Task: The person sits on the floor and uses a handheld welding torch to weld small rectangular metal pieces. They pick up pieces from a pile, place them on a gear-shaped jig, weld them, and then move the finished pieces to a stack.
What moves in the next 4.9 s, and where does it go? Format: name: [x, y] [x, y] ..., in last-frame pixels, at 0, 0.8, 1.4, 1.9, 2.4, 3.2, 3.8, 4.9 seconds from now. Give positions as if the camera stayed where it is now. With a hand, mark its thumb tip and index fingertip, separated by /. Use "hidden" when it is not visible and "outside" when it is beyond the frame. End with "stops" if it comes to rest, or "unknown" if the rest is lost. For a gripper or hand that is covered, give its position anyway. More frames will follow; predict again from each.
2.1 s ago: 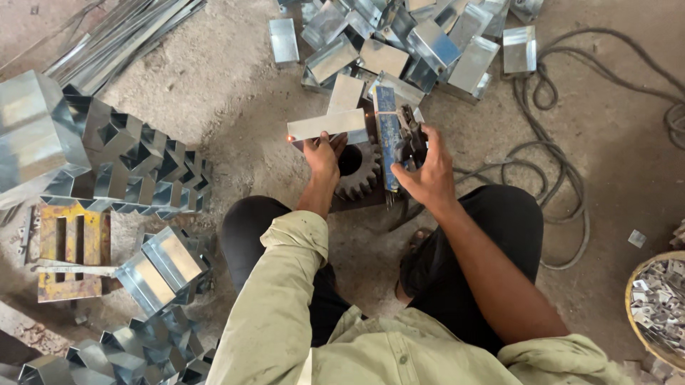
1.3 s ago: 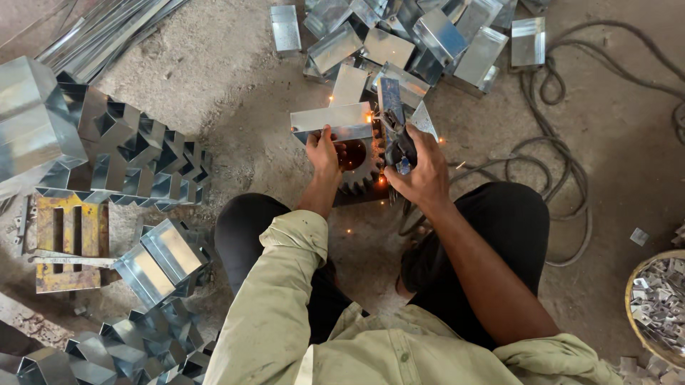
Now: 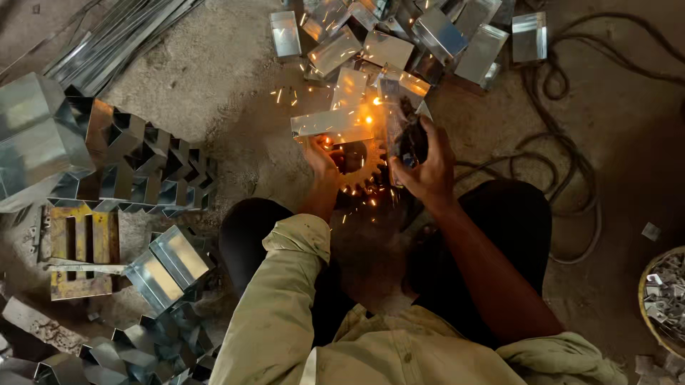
folded sheet metal box: [333, 127] [340, 134] [329, 144] [339, 139] [339, 139] [339, 139] [342, 124] [338, 118]
left hand: [311, 133]/[326, 133] [355, 144]/[350, 138] [336, 132]/[341, 124] [314, 120]/[320, 102] [312, 111]/[317, 99] [352, 159]/[341, 124] [337, 124]/[329, 116] [303, 111]/[305, 120]
right hand: [395, 155]/[420, 117] [396, 155]/[425, 117] [388, 163]/[416, 123] [389, 167]/[409, 127] [391, 166]/[407, 129] [396, 159]/[425, 122] [394, 161]/[419, 121] [391, 165]/[413, 126]

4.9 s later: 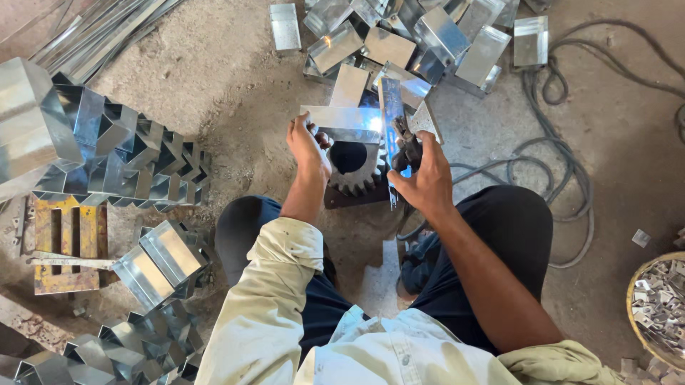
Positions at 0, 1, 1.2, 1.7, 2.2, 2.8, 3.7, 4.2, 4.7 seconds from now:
black welding electrode holder: [407, 150] [422, 144] [419, 146] [424, 154] [401, 157] [402, 146] [401, 157] [409, 152] [411, 157]
folded sheet metal box: [340, 123] [339, 131] [298, 122] hidden hidden hidden hidden hidden hidden
folded sheet metal box: [172, 252] [172, 252] [172, 252] [172, 252] [172, 252] [177, 263] [156, 179] [344, 152] [337, 144]
left hand: [306, 114]/[307, 123] [332, 131]/[331, 129] [288, 113]/[287, 112] [315, 124]/[313, 98] [220, 256]/[204, 251] [220, 265]/[210, 255] [185, 213]/[160, 189] [353, 162]/[343, 129] [344, 158]/[345, 126]
right hand: [393, 173]/[416, 135] [402, 163]/[435, 132] [400, 168]/[433, 134] [406, 175]/[434, 141] [387, 180]/[408, 148] [391, 165]/[411, 140] [384, 176]/[407, 142] [390, 171]/[420, 139] [388, 176]/[422, 141]

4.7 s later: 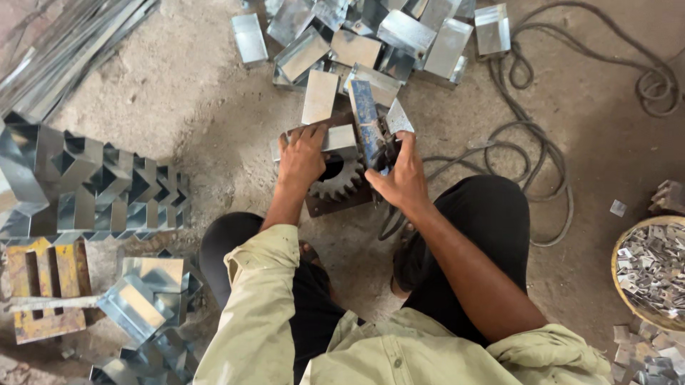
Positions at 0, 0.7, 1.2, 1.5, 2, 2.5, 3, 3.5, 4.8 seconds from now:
folded sheet metal box: [318, 143] [320, 139] [320, 139] [323, 140] [314, 122] [316, 132] [316, 132] [313, 133] [323, 148]
left hand: [326, 157]/[324, 125] [285, 126]/[278, 104] [279, 123]/[274, 100] [314, 142]/[312, 114] [309, 124]/[304, 121] [310, 132]/[308, 130] [311, 132]/[308, 130] [316, 130]/[315, 130] [321, 163]/[330, 157]
right hand: [370, 169]/[400, 132] [369, 171]/[392, 141] [371, 169]/[394, 142] [377, 159]/[406, 132] [374, 169]/[403, 135] [367, 173]/[392, 138] [368, 173]/[392, 142] [368, 173]/[386, 144] [377, 164]/[407, 133]

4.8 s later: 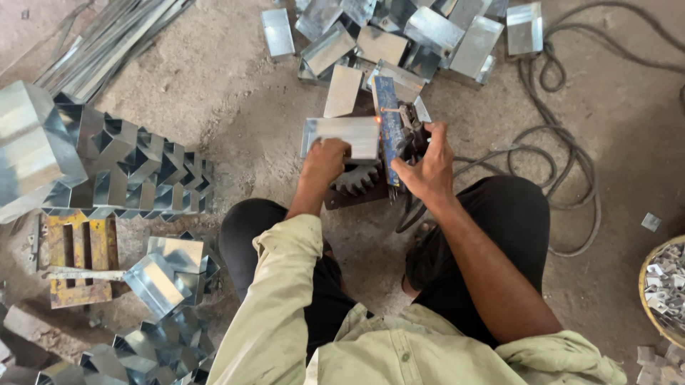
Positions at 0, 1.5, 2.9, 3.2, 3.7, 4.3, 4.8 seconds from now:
black welding electrode holder: [413, 138] [405, 146] [397, 144] [396, 144] [392, 146] [394, 143] [409, 138]
folded sheet metal box: [340, 139] [342, 140] [329, 123] [328, 121] [330, 124] stops
left hand: [338, 154]/[347, 149] [311, 105]/[308, 90] [326, 124]/[317, 118] [331, 127]/[320, 123] [329, 127]/[324, 128] [322, 131]/[327, 132] [321, 113]/[318, 114]
right hand: [394, 156]/[427, 126] [389, 162]/[410, 128] [380, 164]/[411, 128] [380, 165]/[410, 130] [377, 168]/[402, 133] [380, 165]/[398, 141] [389, 156]/[420, 126]

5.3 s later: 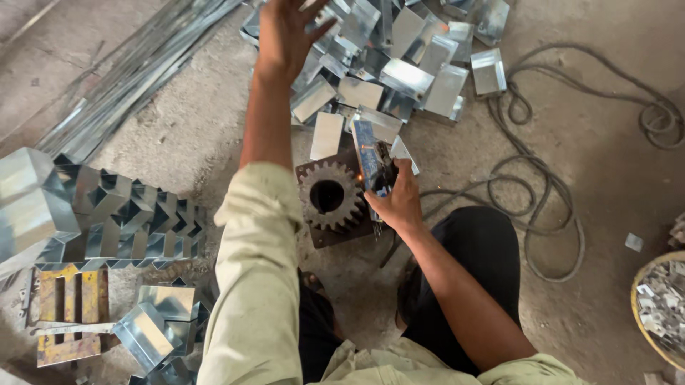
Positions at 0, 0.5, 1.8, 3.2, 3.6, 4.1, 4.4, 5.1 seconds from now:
black welding electrode holder: [386, 173] [365, 186] [385, 164] [374, 172] [360, 183] [357, 185] [359, 183] [362, 179]
folded sheet metal box: [144, 335] [144, 335] [129, 337] [303, 181] [305, 180] [299, 182] stops
left hand: outside [170, 276]/[171, 268] [177, 331]/[172, 331] [303, 170]/[304, 164] [308, 168]/[307, 168] [269, 153]/[265, 146] [267, 151]/[263, 144] [254, 146]/[246, 137]
right hand: [367, 189]/[393, 161] [351, 205]/[368, 170] [371, 178]/[382, 161] [356, 196]/[380, 167] [344, 213]/[372, 169] [343, 215]/[366, 170] [344, 212]/[367, 168] [347, 207]/[373, 174]

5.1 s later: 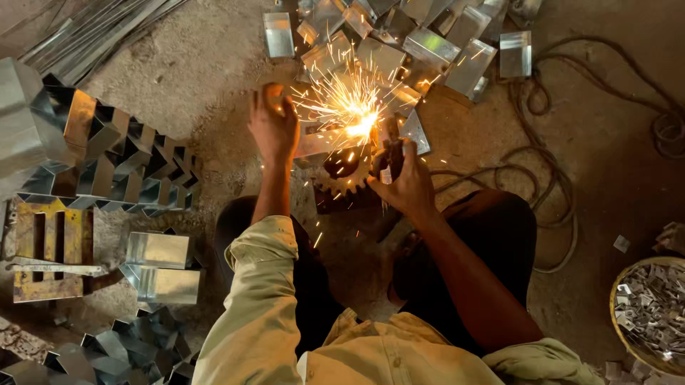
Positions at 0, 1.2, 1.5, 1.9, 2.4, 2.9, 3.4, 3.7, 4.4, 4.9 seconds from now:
left hand: [285, 98]/[278, 87] [331, 129]/[326, 125] [325, 131]/[322, 138] [297, 121]/[296, 128] [299, 118]/[296, 124] [301, 125]/[299, 132] [327, 128]/[329, 130] [340, 166]/[342, 157] [332, 143]/[339, 129] [302, 115]/[310, 104]
right hand: [372, 178]/[403, 148] [374, 183]/[409, 140] [376, 192]/[406, 148] [375, 192]/[402, 148] [375, 188]/[398, 156] [380, 180]/[416, 142] [381, 184]/[418, 143] [380, 186]/[418, 142] [373, 188]/[402, 143] [372, 188]/[399, 142]

